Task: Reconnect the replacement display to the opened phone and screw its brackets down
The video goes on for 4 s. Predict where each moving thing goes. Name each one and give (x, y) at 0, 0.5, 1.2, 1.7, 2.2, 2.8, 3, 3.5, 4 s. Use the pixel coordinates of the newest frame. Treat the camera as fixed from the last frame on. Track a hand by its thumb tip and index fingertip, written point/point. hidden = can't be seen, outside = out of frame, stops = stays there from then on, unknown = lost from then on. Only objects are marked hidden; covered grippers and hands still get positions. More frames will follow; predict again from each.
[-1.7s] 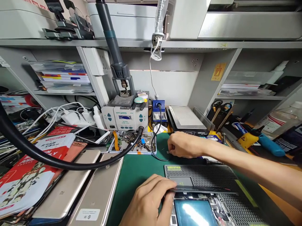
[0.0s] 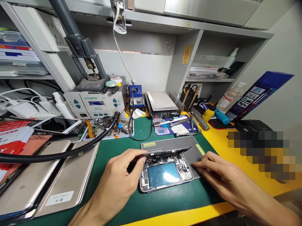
right hand: (199, 170)/(192, 171) (200, 167)/(196, 166) (198, 168)/(196, 168) (198, 167)/(198, 170) (182, 181)/(179, 182) (172, 167)/(167, 172) (173, 166)/(168, 172) (173, 172)/(162, 168) (169, 175)/(162, 165)

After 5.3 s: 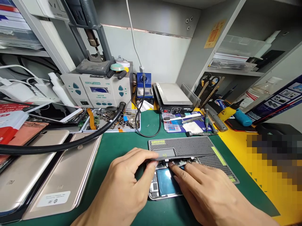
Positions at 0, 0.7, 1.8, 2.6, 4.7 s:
left hand: (153, 160)/(162, 159) (152, 161)/(158, 152) (149, 169)/(172, 168) (154, 168)/(175, 168) unknown
right hand: (185, 182)/(171, 174) (183, 184)/(176, 186) (181, 183)/(173, 181) (184, 185)/(174, 182) (213, 131)/(203, 128)

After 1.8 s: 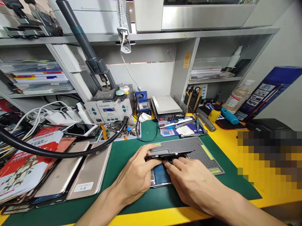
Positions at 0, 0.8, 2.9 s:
right hand: (173, 174)/(168, 174) (176, 176)/(168, 175) (192, 130)/(187, 129)

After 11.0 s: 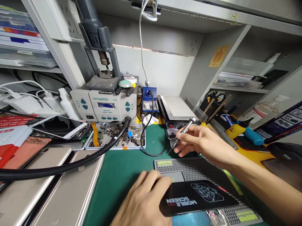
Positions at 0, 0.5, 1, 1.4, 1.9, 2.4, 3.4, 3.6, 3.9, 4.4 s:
black replacement phone display: (198, 196) (195, 196) (191, 193) (190, 191) (191, 191) (191, 190) (192, 193) (192, 194) (191, 192) (190, 191)
silver precision screwdriver: (182, 134) (199, 140) (200, 142) (201, 144) (203, 144) stops
left hand: (157, 206)/(170, 202) (158, 208)/(175, 214) (172, 204)/(178, 219) (173, 202)/(181, 210) (176, 199)/(183, 202) (177, 201)/(184, 204) (179, 205)/(186, 203) (179, 207)/(186, 202) (179, 206)/(183, 201) (177, 204)/(184, 199)
right hand: (174, 133)/(178, 138) (190, 141)/(194, 145) (194, 143)/(196, 146) (194, 143)/(196, 146) (195, 144)/(197, 148) (195, 145)/(197, 149) stops

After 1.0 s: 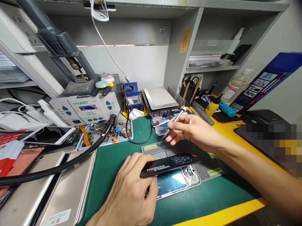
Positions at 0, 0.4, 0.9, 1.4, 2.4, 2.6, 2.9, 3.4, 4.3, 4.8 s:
black replacement phone display: (170, 164) (170, 163) (171, 163) (170, 163) (171, 165) (171, 165) (171, 164) (170, 163) (172, 170) (170, 176)
left hand: (152, 175)/(159, 184) (154, 173)/(161, 178) (157, 171)/(163, 172) (158, 172)/(164, 173) (159, 175)/(165, 172) (158, 176)/(164, 172) (159, 175)/(163, 172) (157, 174)/(164, 170) (151, 189)/(168, 188) (158, 209)/(166, 194)
right hand: (167, 125)/(170, 127) (168, 125)/(170, 127) (168, 126)/(170, 129) (168, 126)/(169, 130) (167, 127)/(169, 129) (166, 128)/(169, 130) (167, 127)/(169, 129) (167, 128)/(169, 130) (166, 129)/(168, 132) (165, 128)/(166, 133)

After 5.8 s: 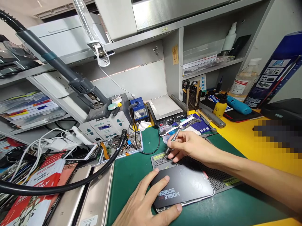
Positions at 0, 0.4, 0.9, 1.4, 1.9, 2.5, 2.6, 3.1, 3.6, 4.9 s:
silver precision screwdriver: (173, 140) (174, 133) (175, 131) (177, 130) (175, 131) (174, 131) (174, 131) (175, 131) (175, 131) (186, 119)
left hand: (165, 217)/(177, 200) (150, 165)/(156, 157) (156, 151)/(159, 152) (156, 149)/(157, 146) (157, 148)/(158, 150) (156, 148)/(158, 152) (156, 148)/(157, 152) (156, 148)/(158, 152) (157, 149)/(158, 150) (160, 204)/(169, 177)
right hand: (165, 142)/(164, 143) (165, 137)/(165, 139) (166, 134)/(165, 136) (167, 134)/(167, 136) (167, 135)/(167, 137) (166, 135)/(168, 138) (167, 135)/(169, 138) (167, 136)/(167, 137) (166, 135)/(169, 137) (178, 123)/(179, 123)

